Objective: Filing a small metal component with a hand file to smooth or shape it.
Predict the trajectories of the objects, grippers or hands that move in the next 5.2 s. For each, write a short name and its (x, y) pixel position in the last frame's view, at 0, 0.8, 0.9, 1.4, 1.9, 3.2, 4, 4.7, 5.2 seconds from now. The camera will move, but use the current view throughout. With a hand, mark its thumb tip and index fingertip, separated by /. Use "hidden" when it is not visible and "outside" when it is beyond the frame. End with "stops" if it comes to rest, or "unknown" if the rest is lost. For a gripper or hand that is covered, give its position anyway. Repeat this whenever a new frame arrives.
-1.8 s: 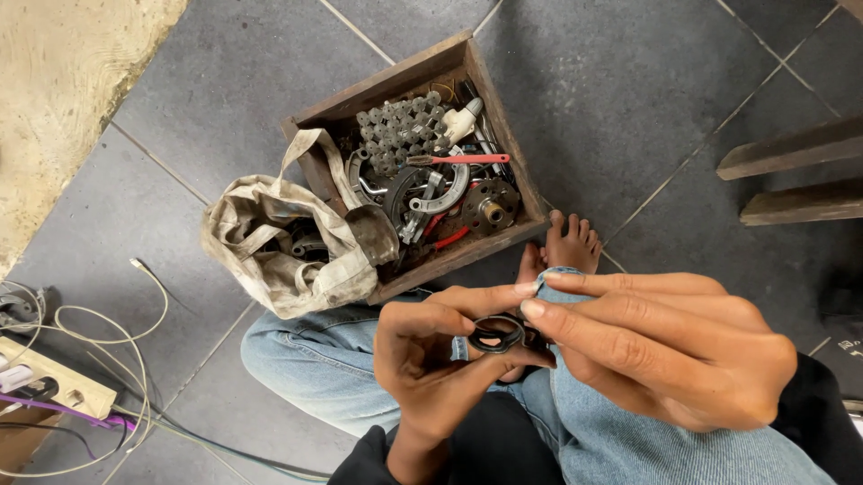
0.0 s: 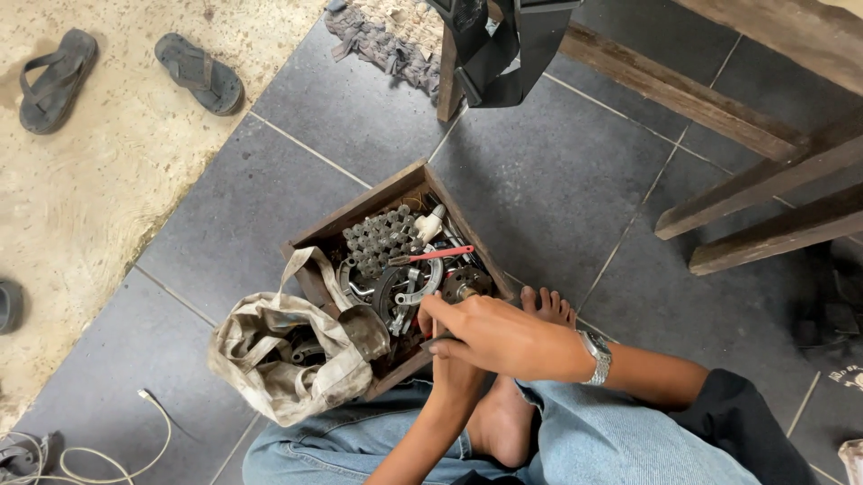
small ring-shaped metal component: hidden hidden hidden hidden hidden hidden (442, 325) (458, 389) (474, 379)
flat dark abrasive file strip: hidden hidden hidden (460, 332) (456, 338) hidden (510, 342) (504, 353) (504, 349)
right hand: (437, 345)/(416, 308) (433, 345)/(431, 328) (433, 349)/(431, 333) (446, 351)/(440, 328) (443, 361)/(444, 335) (444, 376)/(436, 353) (504, 365)/(494, 340) (516, 356)/(518, 336) (521, 354)/(521, 332)

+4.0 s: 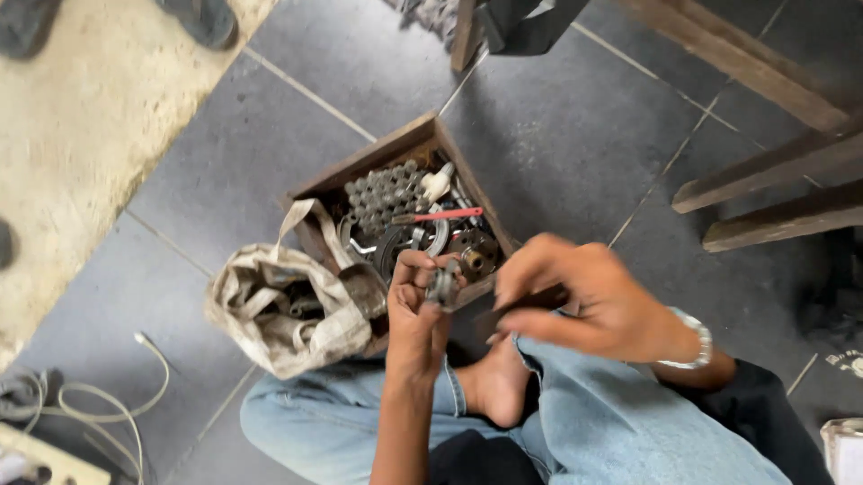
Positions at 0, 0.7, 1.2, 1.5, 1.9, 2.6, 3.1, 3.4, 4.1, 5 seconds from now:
small ring-shaped metal component: (442, 286) (460, 353) (477, 343) (487, 342) (488, 341) (486, 346) (484, 347) (485, 345) (483, 340) (478, 335)
flat dark abrasive file strip: (519, 307) (511, 318) (512, 313) (514, 307) (523, 303) (507, 307) (495, 321) hidden hidden hidden
left hand: (438, 298)/(433, 272) (408, 353)/(452, 348) (423, 343)/(462, 333) (436, 346)/(470, 315) (437, 354)/(477, 330) (443, 357)/(473, 330) (433, 358)/(462, 336) (436, 360)/(462, 334) (439, 349)/(440, 311) (432, 338)/(432, 298)
right hand: (511, 330)/(501, 304) (524, 321)/(529, 301) (528, 319)/(532, 297) (530, 313)/(533, 303) (532, 308)/(531, 303) (523, 313)/(525, 309) (505, 318)/(499, 315) (502, 322)/(492, 317) (497, 325)/(484, 315) (497, 319)/(481, 307)

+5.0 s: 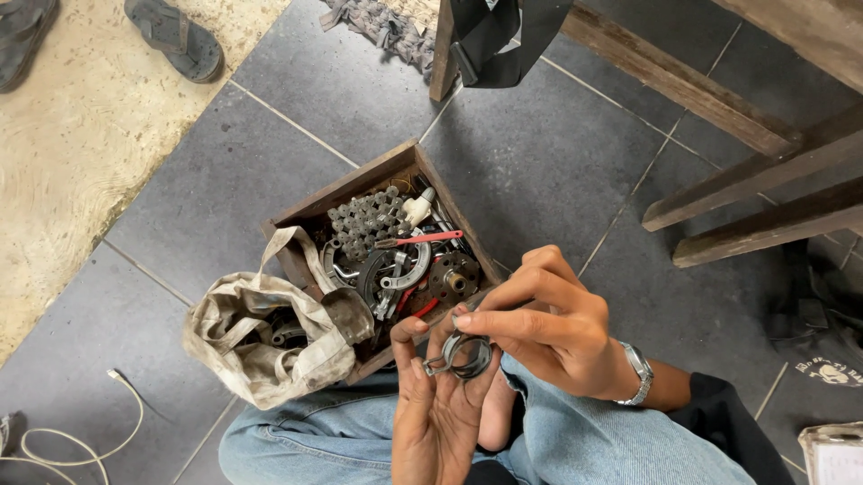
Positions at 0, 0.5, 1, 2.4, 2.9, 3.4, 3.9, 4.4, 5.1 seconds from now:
flat dark abrasive file strip: hidden hidden hidden (494, 345) (489, 359) (486, 367) (485, 361) (497, 352) (495, 353)
left hand: (419, 360)/(418, 320) (423, 363)/(421, 322) (418, 361)/(423, 325) (424, 374)/(441, 361) (421, 380)/(439, 367) (424, 378)/(440, 369) (420, 371)/(438, 363) (425, 377)/(436, 366) (430, 373)/(441, 360)
right hand: (482, 338)/(467, 327) (480, 339)/(465, 329) (481, 333)/(465, 324) (488, 353)/(486, 347) (492, 353)/(489, 352) (492, 355)/(493, 361) (488, 349)/(487, 358) (508, 345)/(510, 352) (500, 337)/(500, 349)

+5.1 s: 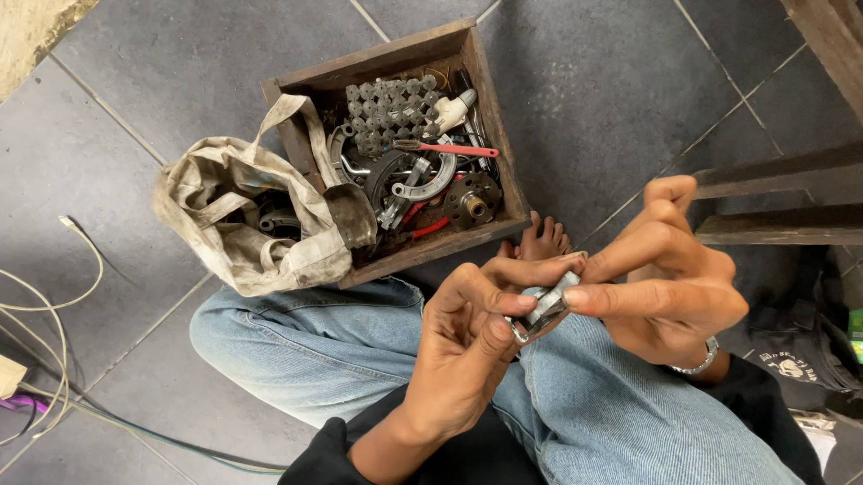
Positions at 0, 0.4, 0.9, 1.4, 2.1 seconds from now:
small ring-shaped metal component: (547, 306) (544, 307) (536, 304) (547, 320) (555, 331)
flat dark abrasive file strip: (564, 309) (563, 309) (570, 297) (571, 327) (620, 314)
left hand: (508, 325)/(520, 310) (510, 327)/(518, 312) (509, 325)/(515, 317) (513, 340)/(525, 330) (511, 341)/(528, 332)
right hand: (572, 291)/(577, 306) (573, 287)/(573, 313) (560, 307)/(558, 315) (579, 320)/(583, 332) (600, 305)/(629, 287)

